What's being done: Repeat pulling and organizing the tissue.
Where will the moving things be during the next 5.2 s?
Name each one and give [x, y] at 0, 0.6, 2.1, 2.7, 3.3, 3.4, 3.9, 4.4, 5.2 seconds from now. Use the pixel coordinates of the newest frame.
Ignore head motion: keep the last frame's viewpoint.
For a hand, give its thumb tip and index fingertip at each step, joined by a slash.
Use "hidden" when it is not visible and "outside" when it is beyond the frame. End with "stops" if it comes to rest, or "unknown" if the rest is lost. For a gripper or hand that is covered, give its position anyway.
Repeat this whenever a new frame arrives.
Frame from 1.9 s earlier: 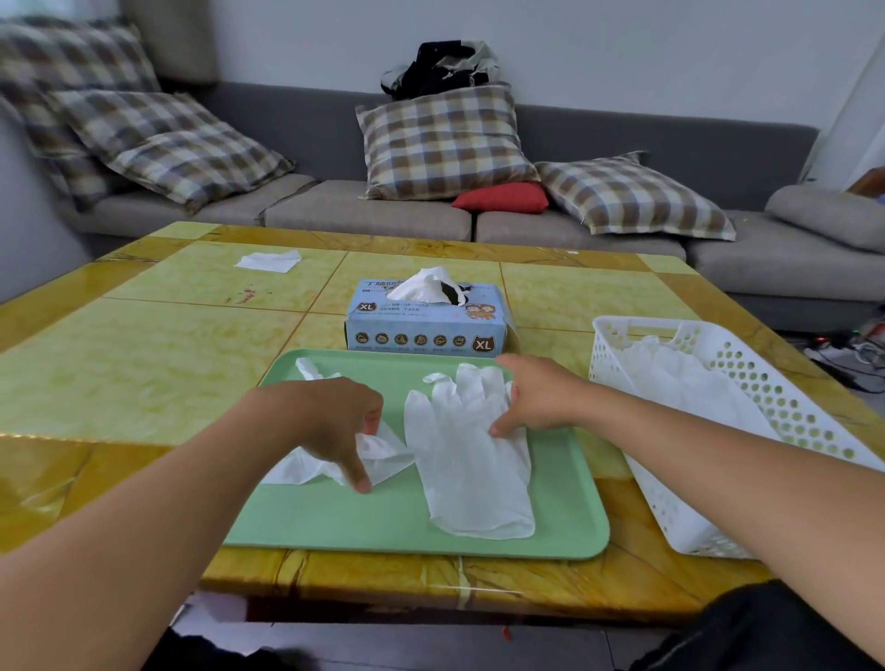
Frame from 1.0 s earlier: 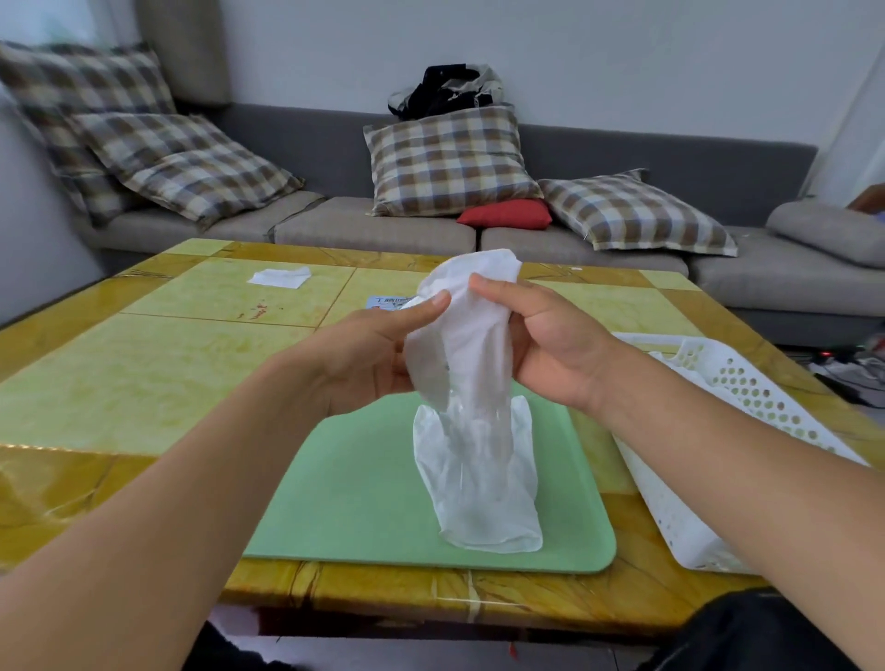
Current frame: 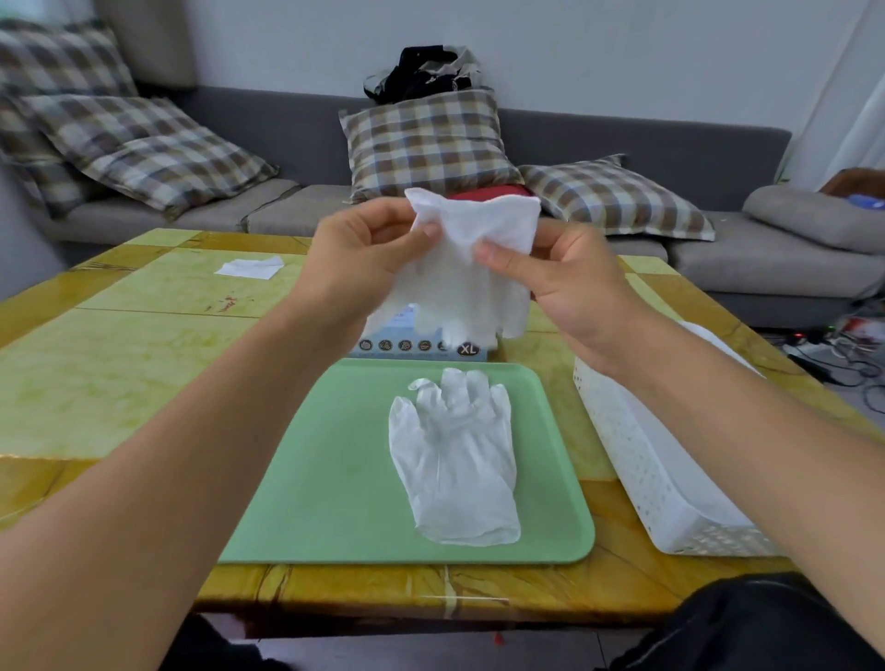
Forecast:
white disposable glove: [456, 459] [456, 459] hidden hidden hidden hidden hidden hidden [477, 398]
white disposable glove: [462, 277] [463, 417] [462, 456] [459, 460] [460, 460] [461, 461] [462, 464] [461, 448] [459, 379]
left hand: [432, 231]/[438, 225] [435, 450]/[440, 442] [422, 412]/[416, 402] [400, 404]/[394, 405] [423, 430]/[410, 385] [419, 435]/[411, 387] [424, 438]/[401, 382] [446, 508]/[436, 493] [458, 327]/[455, 324]
right hand: [485, 253]/[478, 237] [500, 454]/[487, 456] [430, 375]/[448, 390] [424, 389]/[435, 375] [419, 392]/[436, 363] [424, 393]/[436, 367] [405, 409]/[412, 397] [522, 536]/[481, 505] [499, 323]/[486, 331]

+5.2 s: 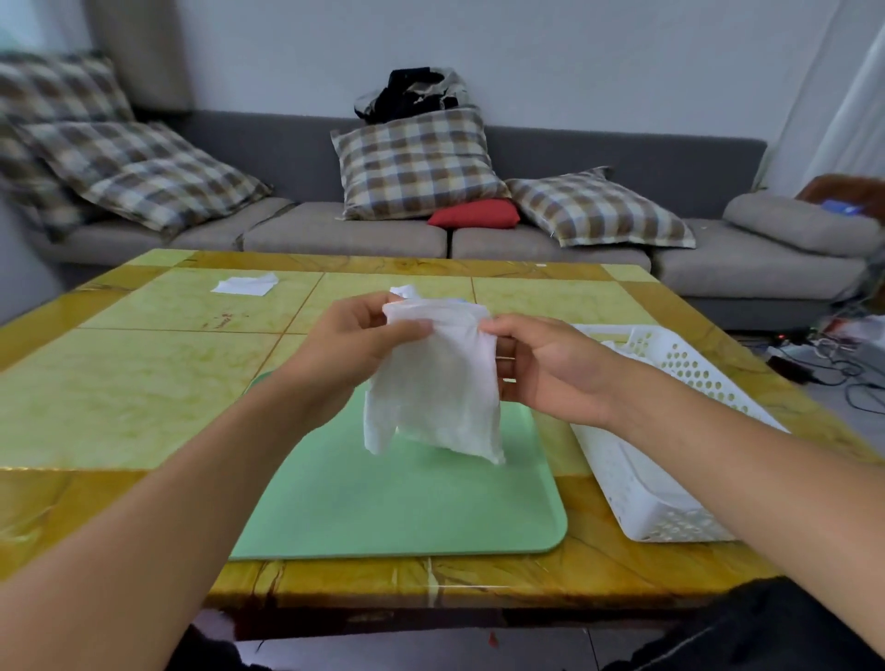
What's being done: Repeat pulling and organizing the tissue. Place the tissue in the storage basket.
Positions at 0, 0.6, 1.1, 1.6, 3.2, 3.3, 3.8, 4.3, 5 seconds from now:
white disposable glove: [437, 390] [655, 323] [700, 227] [676, 384] hidden hidden hidden hidden hidden
white disposable glove: [437, 380] [652, 309] [700, 217] [689, 374] [717, 429] [717, 429] hidden hidden hidden
blue glove box: [413, 336] [413, 336] [413, 336] [413, 336] [413, 336] [413, 336] [413, 336] [410, 347] [384, 302]
bunch of white gloves: [397, 303] [397, 303] [397, 303] [397, 303] [397, 303] [397, 303] [397, 303] [382, 308] [368, 274]
left hand: [434, 333]/[432, 330] [639, 192]/[637, 205] [689, 171]/[674, 181] [679, 440]/[688, 433] [686, 501]/[656, 439] [673, 447]/[659, 378] [378, 362]/[348, 298] [367, 366]/[345, 321] [304, 259]/[312, 293]
right hand: [472, 328]/[462, 336] [681, 235]/[656, 222] [728, 194]/[720, 184] [715, 426]/[712, 421] [670, 462]/[645, 428] [679, 456]/[637, 399] [423, 289]/[448, 299] [356, 314]/[388, 323] [332, 294]/[349, 284]

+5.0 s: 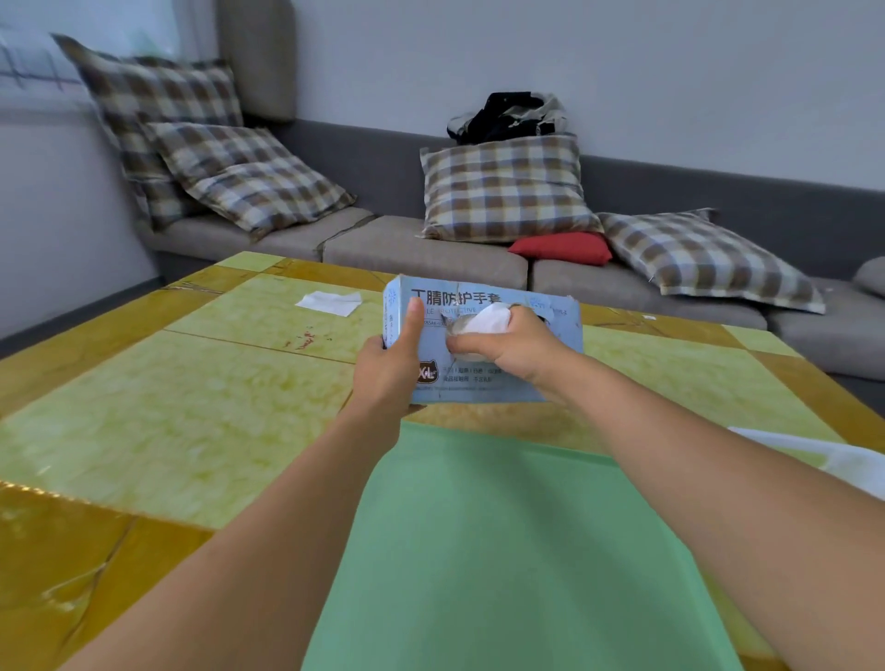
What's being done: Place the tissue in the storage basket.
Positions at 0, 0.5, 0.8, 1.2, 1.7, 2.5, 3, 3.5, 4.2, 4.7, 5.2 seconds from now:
blue glove box: [480, 346] [500, 377] [518, 390] [519, 381] [460, 361] [274, 376] [241, 427] stops
bunch of white gloves: [484, 322] [477, 345] [491, 353] [523, 326] [542, 228] [387, 491] [358, 507] [374, 508] [400, 519] [381, 572] [520, 644]
white disposable glove: hidden hidden hidden hidden hidden hidden hidden hidden hidden [506, 436] [537, 445]
left hand: [422, 302]/[420, 338] [415, 314]/[439, 362] [425, 330]/[449, 379] [430, 317]/[457, 368] [396, 320]/[430, 361] [203, 362]/[228, 408] [214, 385]/[109, 350] [412, 571]/[397, 431] [401, 533]/[375, 412] [444, 500]/[386, 411] [524, 423]/[499, 389]
right hand: [445, 344]/[462, 332] [444, 362]/[465, 346] [472, 374]/[479, 355] [528, 336]/[537, 322] [574, 237]/[586, 225] [404, 466]/[418, 465] [349, 440]/[450, 424] [380, 485]/[411, 466] [434, 438]/[450, 479] [539, 378]/[541, 383] [573, 401]/[543, 399]

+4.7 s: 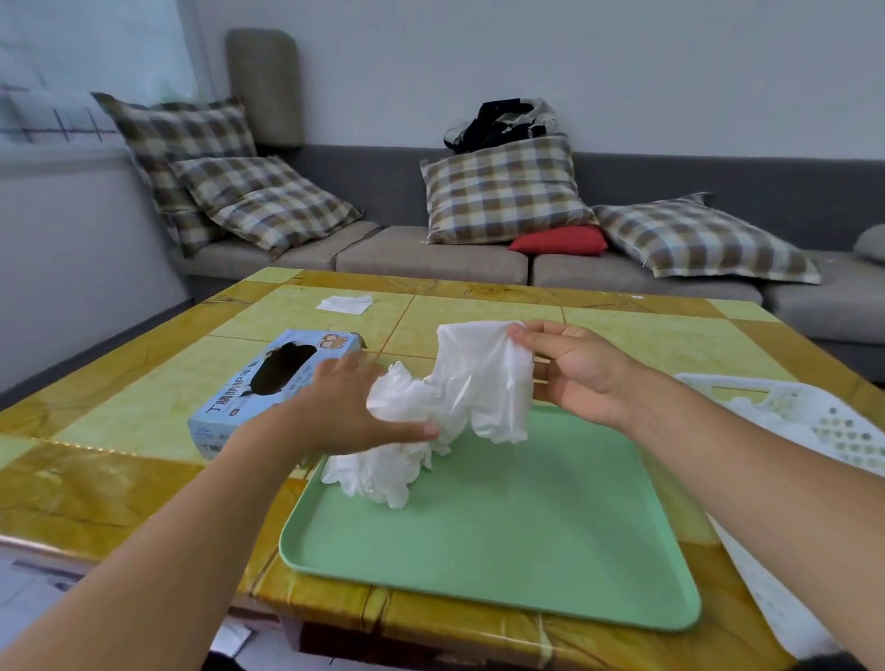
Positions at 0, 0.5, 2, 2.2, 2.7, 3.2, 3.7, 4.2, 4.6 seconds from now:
bunch of white gloves: [386, 440] [444, 426] stops
white disposable glove: [483, 379] [507, 385] [532, 404] [563, 386] [560, 436] [551, 434] [557, 456] [571, 388] [563, 509]
left hand: [436, 423]/[394, 375] [495, 367]/[477, 346] [564, 358]/[532, 353] [560, 337]/[552, 337] [613, 329]/[598, 347] [545, 340]/[587, 359] [535, 384]/[541, 395] [557, 395]/[570, 388] [529, 595]/[553, 567]
right hand: [505, 333]/[507, 337] [532, 348]/[511, 351] [569, 345]/[572, 363] [585, 325]/[586, 338] [572, 335]/[540, 336] [570, 359]/[555, 356] [572, 388]/[565, 386] [591, 415]/[591, 408] [617, 590]/[601, 574]

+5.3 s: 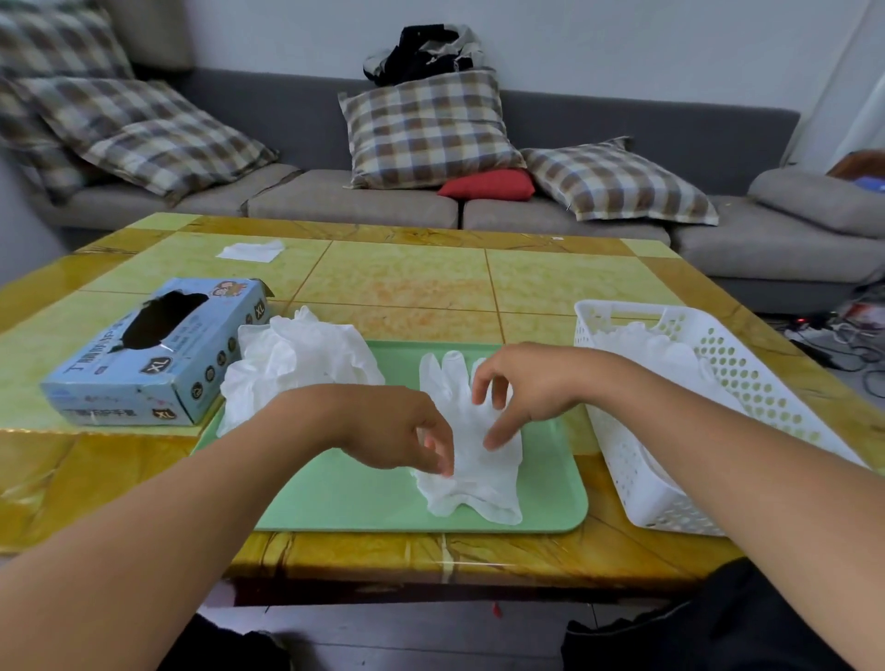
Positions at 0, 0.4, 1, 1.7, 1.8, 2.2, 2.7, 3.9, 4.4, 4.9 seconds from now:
bunch of white gloves: [297, 364] [297, 364] [256, 387] [278, 382] [281, 384] [276, 387] [262, 409] [267, 352] stops
white disposable glove: hidden hidden hidden hidden hidden [353, 373] [355, 374] [447, 348] [480, 326] [463, 338]
left hand: [448, 463]/[455, 471] [313, 327]/[270, 309] [311, 368]/[312, 332] [299, 348]/[312, 330] [304, 355]/[317, 329] [306, 360]/[317, 312] [328, 389]/[335, 307] [448, 272]/[448, 246] [463, 262]/[467, 275] [430, 249]/[439, 292]
right hand: [480, 446]/[475, 401] [373, 350]/[370, 322] [405, 342]/[406, 345] [389, 370]/[403, 369] [366, 363]/[385, 346] [363, 349]/[382, 360] [362, 353]/[365, 351] [457, 282]/[447, 277] [477, 259]/[459, 250] [490, 257]/[476, 263]

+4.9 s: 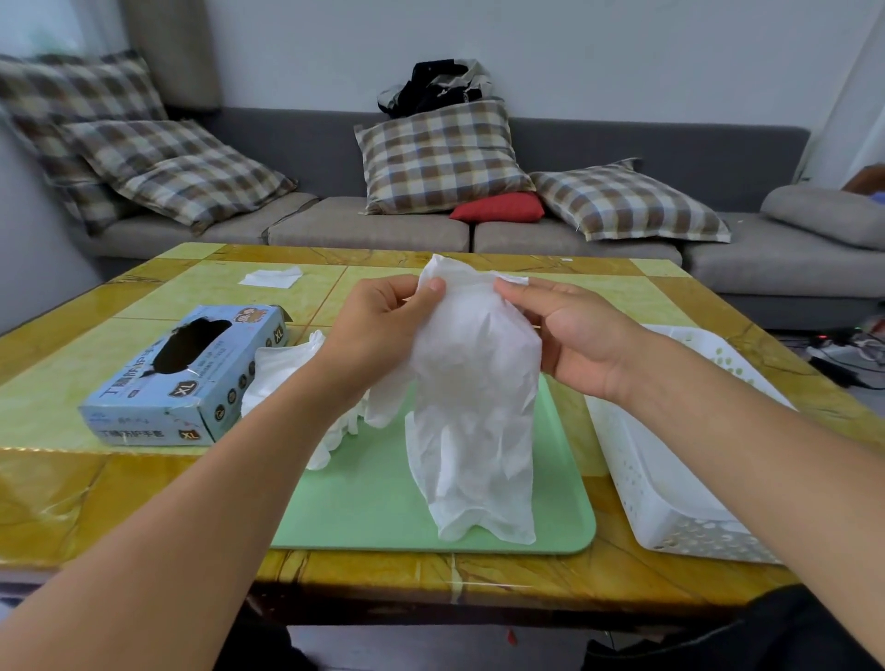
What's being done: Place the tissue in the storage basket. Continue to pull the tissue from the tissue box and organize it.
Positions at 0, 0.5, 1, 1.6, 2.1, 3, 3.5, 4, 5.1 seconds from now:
white disposable glove: [477, 498] [477, 498] [477, 498] [477, 498] [474, 453] [467, 370] [790, 339] [767, 218] hidden
white disposable glove: [470, 362] [470, 419] [468, 348] [474, 430] [470, 444] [469, 357] [735, 324] [730, 218] [682, 449]
left hand: [437, 279]/[447, 319] [450, 320]/[448, 347] [449, 355]/[451, 359] [454, 484]/[455, 482] [463, 536]/[457, 504] [485, 286]/[477, 284] [728, 166]/[720, 189] [728, 174]/[717, 186] [672, 444]/[658, 384]
right hand: [495, 285]/[482, 290] [481, 330]/[475, 333] [476, 366]/[478, 367] [499, 496]/[498, 489] [494, 540]/[506, 513] [493, 289]/[480, 287] [782, 180]/[739, 179] [781, 190]/[765, 191] [680, 465]/[641, 382]

